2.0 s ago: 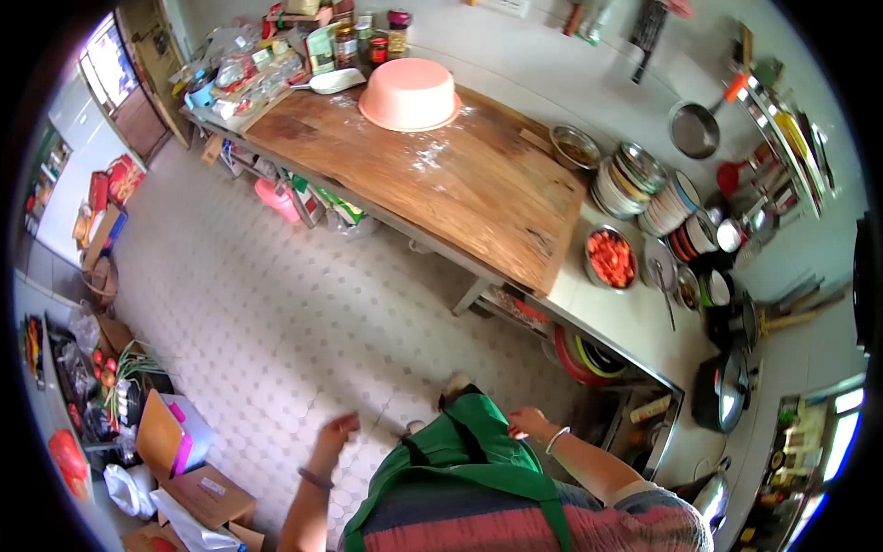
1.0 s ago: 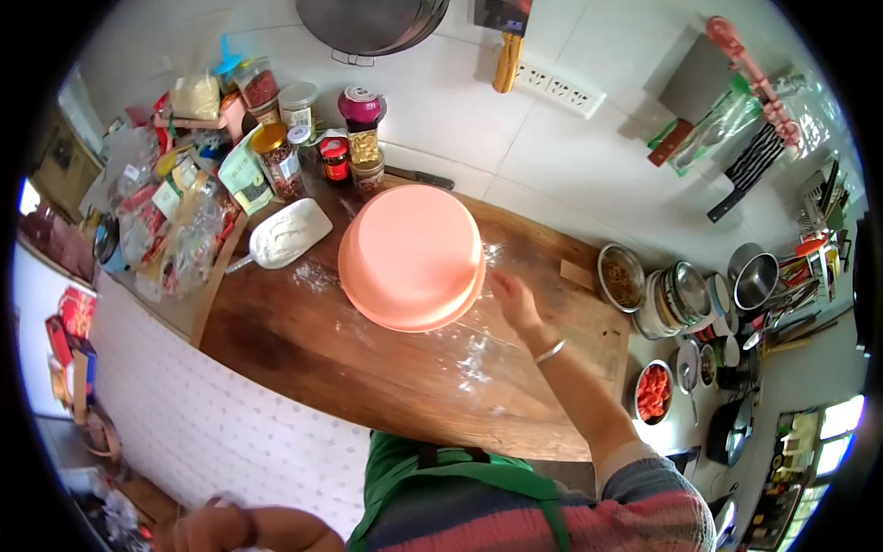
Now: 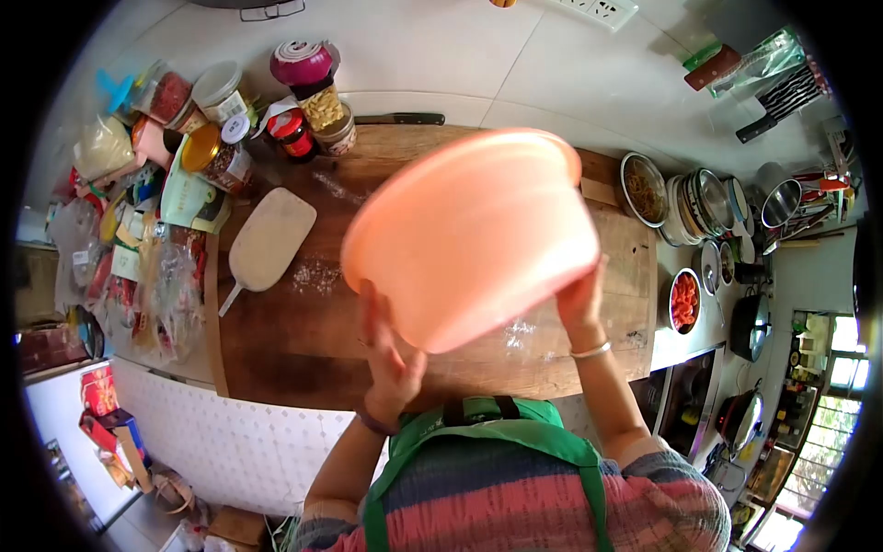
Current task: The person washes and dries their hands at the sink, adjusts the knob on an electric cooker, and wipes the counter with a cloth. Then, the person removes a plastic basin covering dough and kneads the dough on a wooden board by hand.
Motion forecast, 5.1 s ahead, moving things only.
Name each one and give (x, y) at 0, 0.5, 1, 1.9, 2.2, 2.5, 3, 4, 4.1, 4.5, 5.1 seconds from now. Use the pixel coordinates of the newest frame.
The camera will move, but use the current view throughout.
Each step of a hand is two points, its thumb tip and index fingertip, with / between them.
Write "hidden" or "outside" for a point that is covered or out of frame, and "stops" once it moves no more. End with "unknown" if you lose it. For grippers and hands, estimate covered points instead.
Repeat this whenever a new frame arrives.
pink plastic basin: (472, 237) (597, 321) (588, 302) (596, 262) (532, 295) (514, 283) (474, 264) (274, 285) (211, 302) (199, 316) (193, 302)
left hand: (427, 344)/(388, 292) (511, 403)/(516, 364) (539, 383)/(542, 368) (588, 421)/(579, 410) (587, 474)/(588, 483) (549, 491)/(546, 502) (508, 489)/(499, 504) (339, 486)/(306, 495) (305, 489)/(269, 498) (261, 477)/(224, 488) (264, 473)/(227, 471)
right hand: (607, 251)/(577, 224) (703, 333)/(688, 302) (658, 356)/(643, 352) (637, 335)/(632, 323) (614, 305)/(594, 305) (559, 323)/(543, 318) (523, 316)/(508, 320) (476, 274)/(489, 241) (485, 262)/(506, 208) (485, 237)/(470, 180) (448, 225)/(446, 178)

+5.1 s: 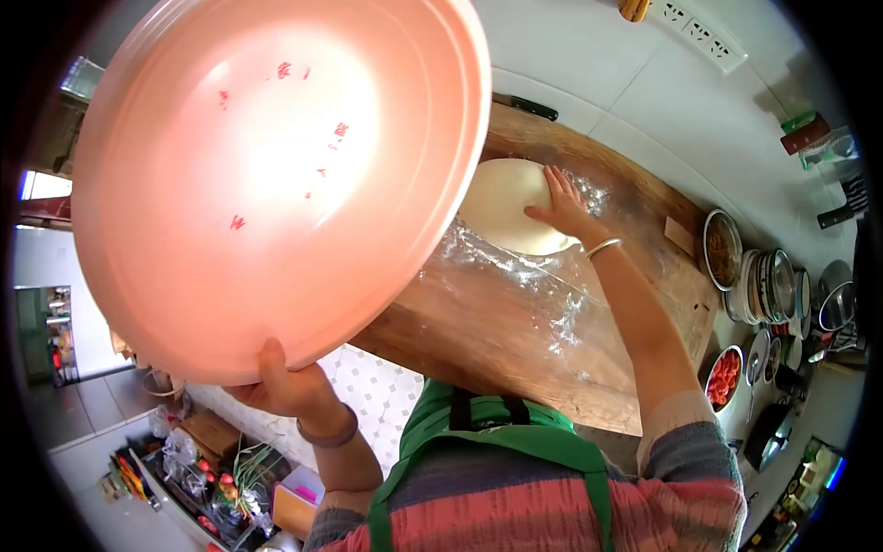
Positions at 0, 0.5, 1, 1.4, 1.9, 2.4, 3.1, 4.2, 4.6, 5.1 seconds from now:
pink plastic basin: (279, 172) (292, 181) (285, 188) (324, 154) (624, 331) (737, 425) (760, 394) (579, 205) (379, 116) (468, 125)
left hand: (268, 346)/(232, 328) (269, 351)/(235, 335) (266, 348)/(228, 332) (295, 353)/(252, 324) (560, 379)/(561, 341) (683, 465)/(690, 461) (696, 456)/(717, 443) (507, 283)/(491, 284) (319, 275)/(295, 258) (377, 297)/(355, 257)
right hand: (533, 212)/(544, 170) (542, 240)/(529, 174) (525, 185)/(528, 150) (580, 200)/(547, 177) (625, 395)/(613, 380) (665, 439)/(663, 431) (658, 402)/(672, 385) (531, 324)/(515, 296) (546, 244)/(547, 215) (591, 273)/(578, 242)

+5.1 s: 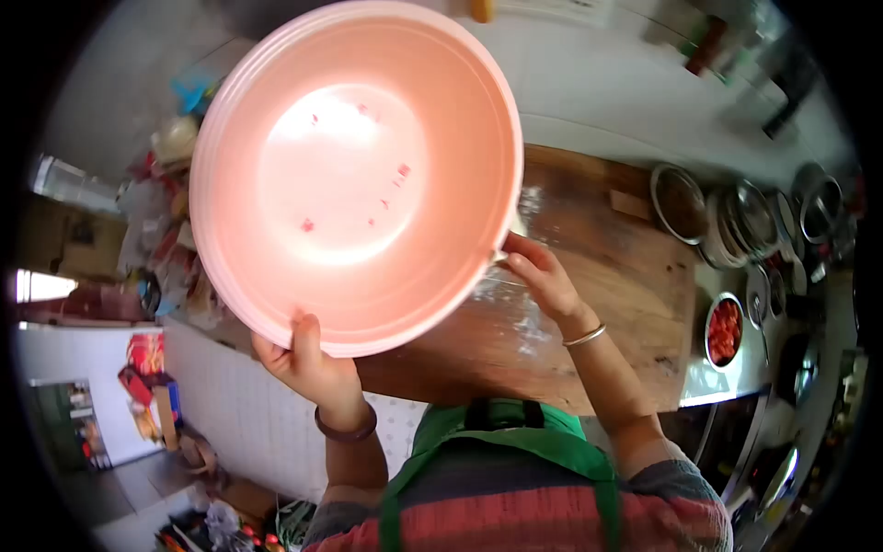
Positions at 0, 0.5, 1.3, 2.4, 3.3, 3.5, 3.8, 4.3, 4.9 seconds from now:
pink plastic basin: (356, 179) (687, 335) (712, 415) hidden hidden hidden hidden hidden hidden
lump of dough: (458, 226) (458, 226) (458, 226) (458, 226) (458, 226) (455, 231) (446, 274) (460, 324) (459, 292)
left hand: (311, 320)/(290, 295) (641, 348)/(639, 330) (672, 387)/(671, 382) (592, 384)/(593, 380) (420, 191)/(411, 189) (436, 190)/(429, 192) (392, 279)/(392, 266) (398, 295)/(415, 293) (418, 290)/(414, 271)
right hand: (513, 265)/(501, 241) (689, 408)/(675, 392) (698, 429)/(692, 426) (679, 420)/(676, 416) (463, 179)/(471, 179) (451, 188)/(460, 188) (455, 288)/(448, 271) (489, 306)/(506, 294) (466, 314)/(457, 288)

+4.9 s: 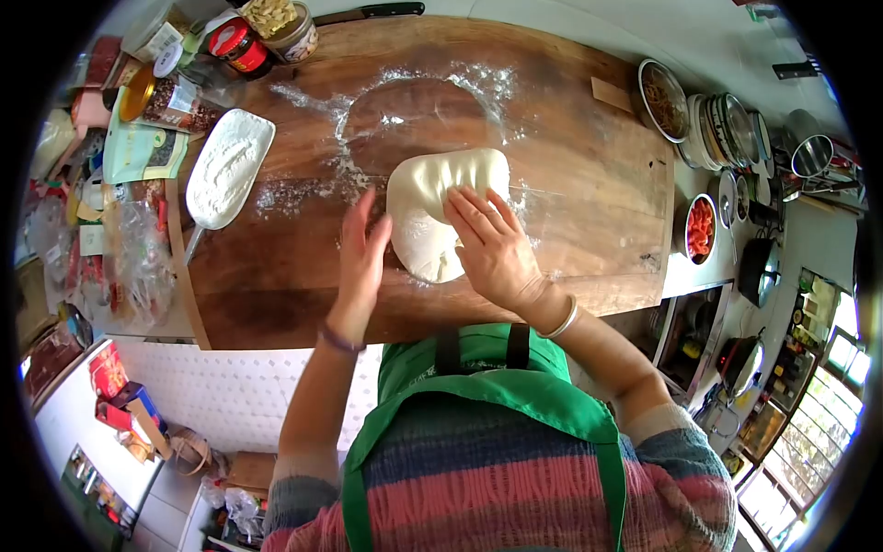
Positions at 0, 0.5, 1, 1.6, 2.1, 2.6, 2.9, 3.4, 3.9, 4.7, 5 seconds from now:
lump of dough: (441, 210) (440, 215) (423, 189) (428, 193) (450, 220) (409, 174) (415, 186) (433, 251) (374, 196) (446, 225) (462, 215)
left hand: (389, 218)/(375, 191) (431, 268)/(423, 236) (391, 161)/(386, 130) (344, 220)/(369, 193) (435, 259)/(427, 222) (352, 185)/(329, 153) (356, 211)/(342, 188) (373, 253)/(373, 229) (329, 152)/(324, 149) (388, 284)/(412, 266) (453, 263)/(405, 222)
right hand: (467, 243)/(452, 210) (431, 233)/(434, 197) (378, 129)/(398, 109) (442, 137)/(450, 109) (460, 263)/(453, 220) (329, 150)/(335, 134) (412, 120)/(418, 102) (423, 291)/(414, 276) (345, 155)/(351, 141) (461, 234)/(446, 206) (483, 283)/(468, 273)

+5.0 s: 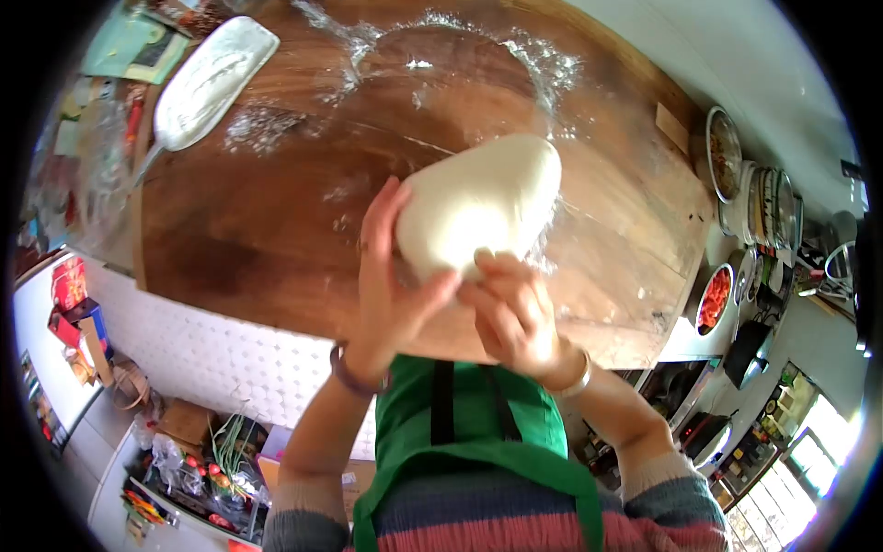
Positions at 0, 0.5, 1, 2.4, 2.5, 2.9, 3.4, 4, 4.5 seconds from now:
lump of dough: (477, 207) (503, 270) (502, 265) (447, 96) (458, 106) (464, 88) (480, 136) (522, 288) (516, 170)
left hand: (451, 269)/(399, 192) (416, 309)/(391, 260) (410, 308)/(386, 256) (442, 7)/(433, 5) (457, 25)/(448, 34) (462, 86)/(453, 58) (483, 71)/(470, 79) (526, 251)/(507, 229) (530, 93)/(534, 73)
right hand: (483, 306)/(468, 288) (474, 358)/(476, 340) (487, 358)/(484, 331) (459, 4)/(458, 17) (485, 23)/(477, 34) (483, 77)/(480, 49) (508, 68)/(504, 82) (542, 244)/(543, 224) (545, 97)/(537, 101)

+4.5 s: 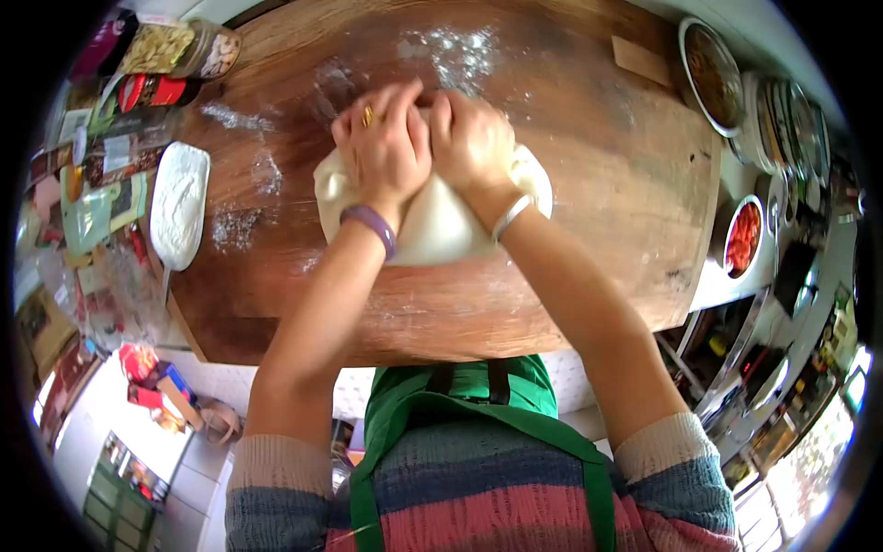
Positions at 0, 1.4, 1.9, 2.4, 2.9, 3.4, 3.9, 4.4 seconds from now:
lump of dough: (433, 200) (462, 266) (433, 110) (410, 168) (410, 130) (432, 256) (445, 290) (440, 245)
left hand: (417, 114)/(417, 87) (475, 293)/(462, 255) (417, 12)/outside (406, 178)/(396, 143) (392, 51)/(379, 59) (315, 272)/(305, 224) (451, 245)/(444, 226) (431, 165)/(437, 139)
right hand: (437, 109)/(439, 110) (475, 287)/(479, 248) (433, 24)/(441, 39) (410, 175)/(405, 137) (407, 47)/(413, 45) (574, 244)/(567, 197) (455, 252)/(458, 231) (446, 162)/(450, 158)

